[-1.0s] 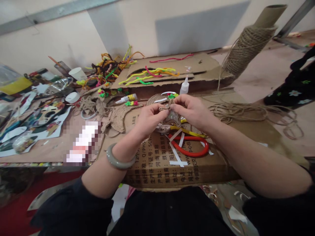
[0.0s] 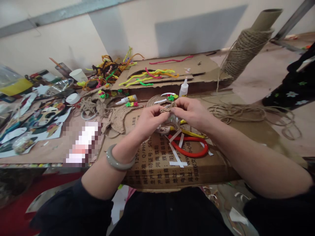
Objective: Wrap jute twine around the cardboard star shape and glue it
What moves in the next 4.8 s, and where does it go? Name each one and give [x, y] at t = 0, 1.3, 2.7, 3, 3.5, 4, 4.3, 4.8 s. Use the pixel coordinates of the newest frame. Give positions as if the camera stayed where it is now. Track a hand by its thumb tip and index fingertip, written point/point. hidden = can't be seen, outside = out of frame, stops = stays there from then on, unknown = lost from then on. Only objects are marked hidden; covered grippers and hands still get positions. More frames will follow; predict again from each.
left hand: [172, 114]/[169, 116] [169, 108]/[167, 111] [168, 105]/[165, 111] [170, 108]/[166, 110] [169, 109]/[165, 113] [170, 110]/[166, 114] [170, 105]/[168, 111] [169, 112]/[167, 115]

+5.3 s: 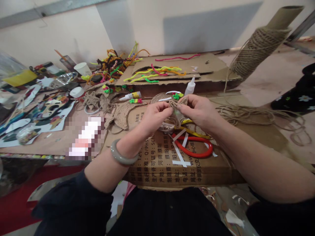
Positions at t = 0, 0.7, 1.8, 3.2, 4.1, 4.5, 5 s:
jute twine star: [177, 113] [174, 116] [175, 114] [180, 106] stops
left hand: [175, 109]/[173, 113] [175, 105]/[171, 112] [173, 105]/[169, 112] [173, 107]/[171, 114] [181, 114]/[178, 118] [183, 117]/[179, 123] [187, 117]/[182, 122]
right hand: [175, 107]/[177, 107] [171, 109]/[175, 109] [174, 109]/[173, 109] [179, 99]/[181, 100] [178, 99]/[182, 100] [180, 97]/[183, 98] [177, 98]/[181, 99]

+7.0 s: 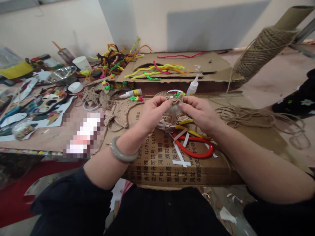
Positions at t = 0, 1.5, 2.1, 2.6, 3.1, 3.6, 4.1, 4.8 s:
jute twine star: [174, 109] [174, 117] [173, 114] [173, 117] [173, 115] [174, 115] [177, 116] [176, 118]
left hand: [174, 100]/[168, 107] [176, 107]/[173, 109] [175, 103]/[173, 105] [175, 106]/[172, 109] [175, 102]/[171, 106] [174, 106]/[173, 107] [175, 111]/[176, 111] [176, 112]/[176, 112]
right hand: [176, 105]/[174, 108] [174, 111]/[176, 114] [175, 109]/[176, 109] [176, 109]/[174, 110] [178, 110]/[174, 107] [177, 106]/[175, 106] [179, 109]/[180, 111] [179, 111]/[179, 112]

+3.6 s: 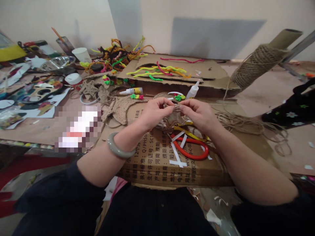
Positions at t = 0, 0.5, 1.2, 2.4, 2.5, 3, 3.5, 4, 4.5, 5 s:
right hand: [178, 107]/[176, 108] [180, 110]/[180, 112] [179, 113]/[179, 113] [181, 110]/[180, 112] [181, 110]/[180, 112] [181, 109]/[178, 111] [183, 107]/[180, 112] stops

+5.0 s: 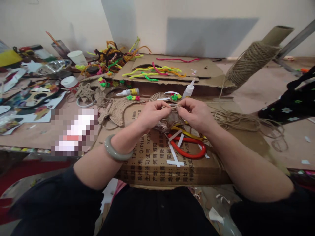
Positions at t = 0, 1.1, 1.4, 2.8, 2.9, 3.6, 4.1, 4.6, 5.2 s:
jute twine star: [173, 117] [165, 107] [160, 105] [171, 112] [171, 112] [173, 116] [174, 117] [169, 112] [171, 110]
left hand: [172, 110]/[171, 111] [164, 99]/[160, 101] [159, 93]/[154, 97] [173, 106]/[168, 108] [172, 106]/[169, 109] [176, 109]/[170, 111] [175, 111]/[172, 113] [169, 103]/[167, 106] [169, 92]/[166, 103]
right hand: [177, 109]/[177, 111] [179, 104]/[178, 103] [173, 112]/[167, 113] [175, 106]/[173, 109] [176, 107]/[174, 111] [175, 105]/[174, 110] [174, 104]/[173, 109] [171, 108]/[170, 112] [176, 106]/[177, 112]

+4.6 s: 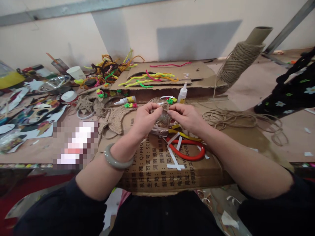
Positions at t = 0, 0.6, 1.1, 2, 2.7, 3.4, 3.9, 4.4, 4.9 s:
jute twine star: [165, 116] [166, 114] [169, 113] [172, 121] stops
left hand: [164, 108]/[162, 111] [162, 98]/[161, 108] [165, 112]/[164, 114] [169, 115]/[167, 118] [168, 119]/[168, 121] [169, 122]/[170, 121] [172, 119]/[171, 120] [170, 120]/[171, 121] [169, 118]/[169, 120]
right hand: [166, 112]/[166, 116] [170, 110]/[173, 115] [172, 109]/[174, 113] [171, 111]/[171, 112] [170, 115]/[170, 113] [170, 111]/[170, 113] [171, 111]/[171, 113] [171, 110]/[172, 113] [173, 105]/[175, 113]

